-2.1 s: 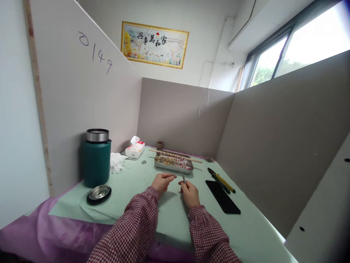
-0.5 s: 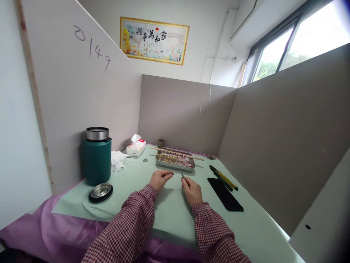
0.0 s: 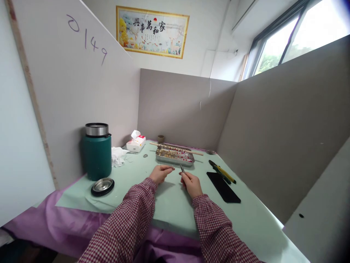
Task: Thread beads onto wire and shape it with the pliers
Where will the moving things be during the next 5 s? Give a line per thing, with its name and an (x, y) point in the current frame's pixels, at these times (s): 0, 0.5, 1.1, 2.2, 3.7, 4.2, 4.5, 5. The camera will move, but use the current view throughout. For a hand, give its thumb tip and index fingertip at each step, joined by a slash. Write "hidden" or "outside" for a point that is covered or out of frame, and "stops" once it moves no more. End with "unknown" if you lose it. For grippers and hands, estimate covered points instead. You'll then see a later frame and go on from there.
thin wire with bead: (175, 169) (175, 169) (176, 168) (175, 169) (178, 173) (180, 177) (180, 177) (178, 170)
left hand: (174, 169)/(175, 169) (174, 169)/(175, 170) (174, 170)/(175, 169) (174, 169)/(175, 169) (177, 171)/(182, 177) (180, 176)/(183, 183) (179, 176)/(182, 180) (176, 170)/(179, 170)
right hand: (183, 173)/(180, 178) (183, 174)/(180, 178) (183, 174)/(181, 179) (182, 174)/(180, 180) (187, 170)/(185, 170) (184, 172)/(183, 174) (183, 172)/(183, 173) (181, 174)/(180, 178)

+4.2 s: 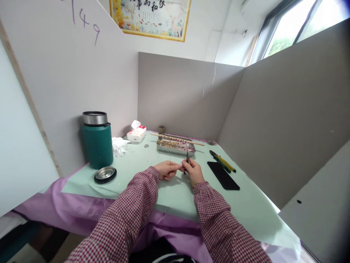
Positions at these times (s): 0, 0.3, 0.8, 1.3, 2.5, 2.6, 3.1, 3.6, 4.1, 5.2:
small metal pliers: (188, 159) (188, 159) (183, 161) (183, 162) (181, 162) (181, 162) (182, 161) (183, 161) (185, 161) (189, 160)
thin wire with bead: (181, 166) (181, 166) (179, 159) (179, 159) (177, 158) (177, 158) (178, 158) (180, 159) (180, 160) (181, 164)
left hand: (181, 165)/(184, 171) (180, 165)/(183, 169) (177, 159)/(180, 159) (177, 159)/(179, 159) (175, 159)/(177, 158) (174, 159)/(176, 158) (175, 160)/(178, 158) (178, 160)/(180, 159) (177, 162)/(181, 161) (181, 164)/(184, 173)
right hand: (184, 161)/(184, 163) (184, 161)/(184, 162) (182, 163)/(180, 167) (181, 164)/(181, 169) (179, 163)/(179, 170) (179, 163)/(179, 170) (181, 162)/(180, 169) (183, 163)/(182, 168) (185, 162)/(183, 167) (185, 163)/(184, 163)

